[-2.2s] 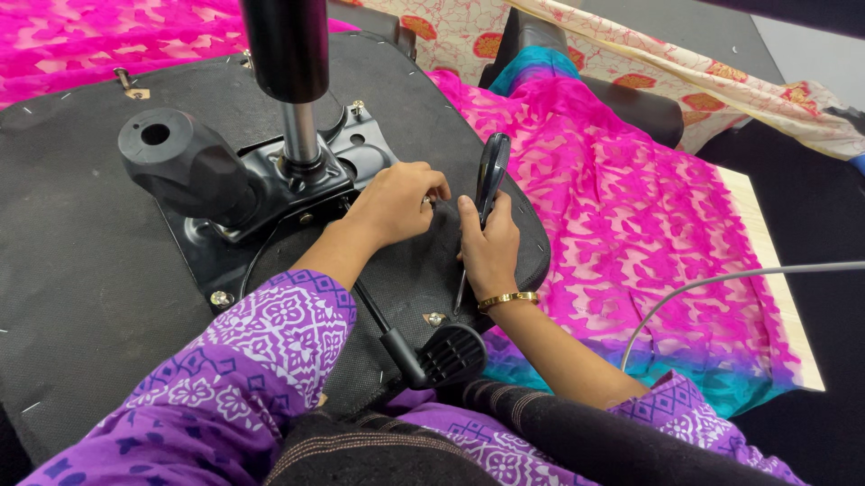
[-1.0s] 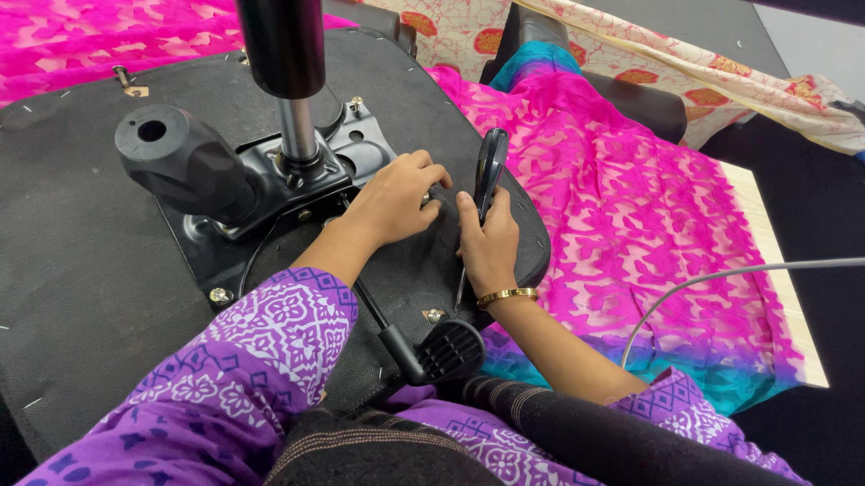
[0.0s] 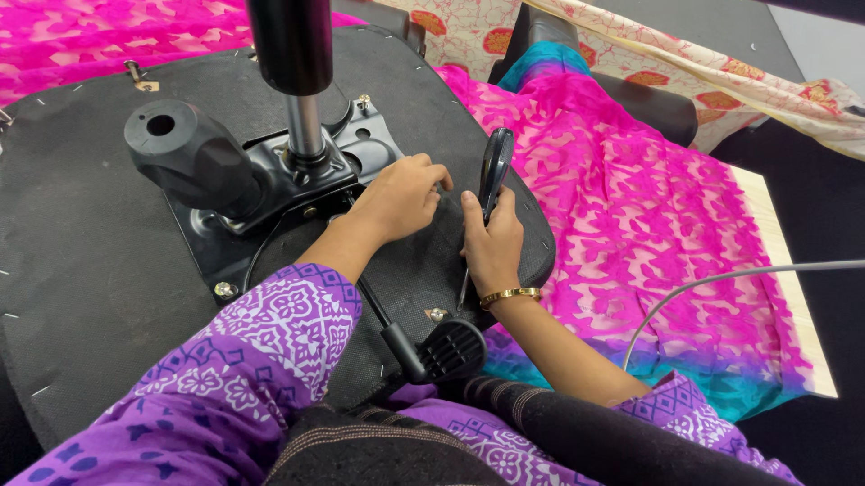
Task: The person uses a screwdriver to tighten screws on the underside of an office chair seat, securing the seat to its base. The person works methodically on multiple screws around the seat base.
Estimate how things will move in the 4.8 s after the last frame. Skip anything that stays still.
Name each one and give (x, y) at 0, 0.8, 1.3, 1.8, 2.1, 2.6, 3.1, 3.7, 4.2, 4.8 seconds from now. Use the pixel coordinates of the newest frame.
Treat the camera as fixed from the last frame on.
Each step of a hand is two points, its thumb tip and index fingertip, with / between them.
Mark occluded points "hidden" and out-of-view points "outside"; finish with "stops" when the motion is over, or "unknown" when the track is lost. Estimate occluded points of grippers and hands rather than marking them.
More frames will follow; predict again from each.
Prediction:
black-handled screwdriver: (485, 209) (486, 210) (485, 208) (487, 208) (486, 209) (486, 210) (486, 212) (486, 214) (490, 210) (518, 198)
left hand: (437, 194)/(445, 186) (437, 194)/(439, 186) (439, 188)/(441, 184) (438, 194)/(439, 186) (443, 195)/(428, 190) (429, 176)/(413, 183) (440, 188)/(422, 182) (440, 192)/(424, 184) (441, 187)/(432, 181) (446, 176)/(423, 173)
right hand: (466, 194)/(482, 193) (466, 194)/(482, 192) (466, 193)/(485, 190) (467, 193)/(482, 190) (467, 194)/(483, 190) (466, 193)/(482, 191) (467, 195)/(483, 191) (466, 196)/(482, 192) (471, 195)/(486, 190) (527, 178)/(517, 167)

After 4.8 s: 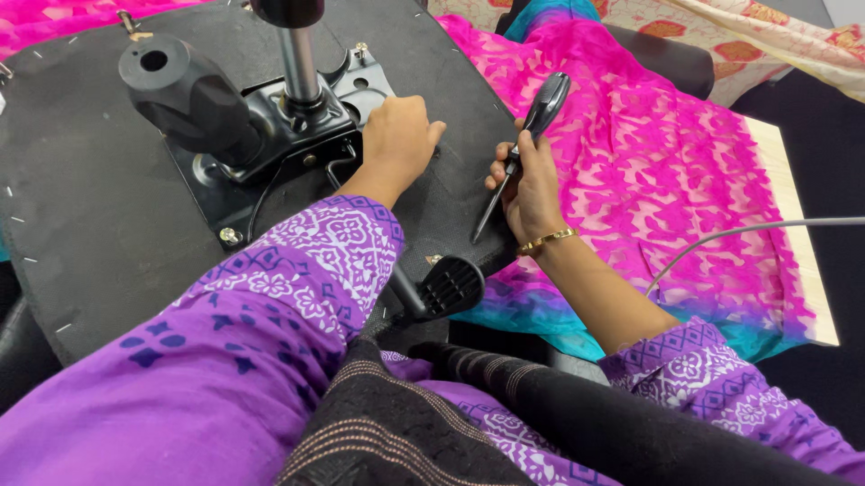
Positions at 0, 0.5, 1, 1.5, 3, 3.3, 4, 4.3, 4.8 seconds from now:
black-handled screwdriver: (518, 153) (509, 148) (506, 147) (499, 143) (498, 142) (497, 144) (463, 145) (441, 149) (434, 156)
left hand: (445, 131)/(421, 128) (442, 141)/(420, 140) (442, 150)/(426, 142) (448, 145)/(428, 141) (447, 150)/(423, 149) (447, 151)/(427, 146) (417, 145)/(411, 126) (286, 173)/(252, 155) (117, 227)/(66, 236)
right hand: (527, 130)/(517, 120) (506, 137)/(499, 128) (498, 144)/(493, 136) (495, 145)/(491, 138) (483, 156)/(483, 142) (487, 156)/(485, 145) (462, 162)/(473, 148) (437, 148)/(465, 145) (460, 130)/(478, 153)

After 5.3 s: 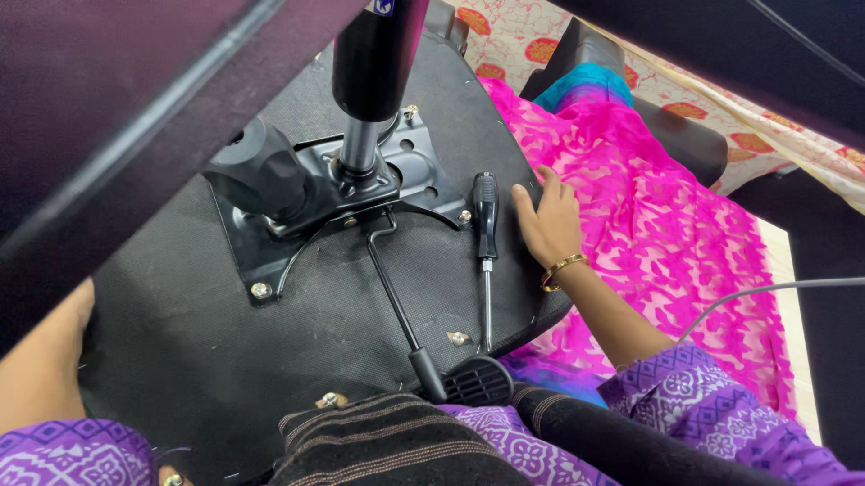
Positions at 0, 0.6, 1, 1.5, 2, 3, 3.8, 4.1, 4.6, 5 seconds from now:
black-handled screwdriver: (487, 257) (487, 257) (487, 257) (487, 257) (487, 257) (487, 257) (490, 359) (506, 353) (470, 403) outside
black office chair seat with gas lift: (309, 228) (316, 225) (321, 225) (320, 220) (323, 228) (324, 225) (318, 245) stops
left hand: (102, 218)/(89, 264) (95, 219)/(76, 269) (89, 211)/(67, 263) (77, 202)/(54, 272) (87, 187)/(60, 248) (132, 187)/(85, 215) (378, 299)/(359, 262) (367, 311)/(373, 288) (418, 357)/(404, 297) (439, 367)/(425, 304)
right hand: (518, 190)/(544, 166) (529, 163)/(549, 190) (534, 165)/(553, 196) (538, 174)/(561, 207) (550, 208)/(572, 243) (562, 235)/(582, 269) (467, 255)/(494, 219) (480, 284)/(530, 231) (526, 234)/(514, 191) (570, 211)/(510, 260)

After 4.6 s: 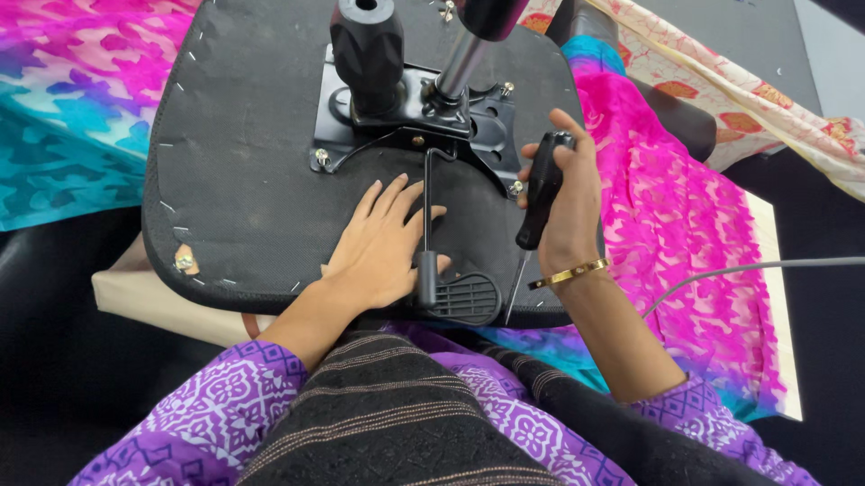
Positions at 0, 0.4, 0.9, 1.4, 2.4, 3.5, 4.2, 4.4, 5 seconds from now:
black-handled screwdriver: (530, 232) (520, 206) (525, 157) (524, 132) (513, 142) (528, 182) (526, 154) (485, 108) (504, 99)
left hand: (445, 262)/(438, 208) (462, 273)/(456, 218) (467, 282)/(466, 264) (469, 280)/(465, 267) (467, 280)/(466, 271) stops
right hand: (563, 152)/(554, 119) (628, 91)/(563, 144) (611, 121)/(552, 171) (605, 131)/(548, 183) (590, 128)/(536, 184) (615, 154)/(565, 195) (575, 157)/(544, 219) (526, 140)/(507, 210) (559, 136)/(535, 178)

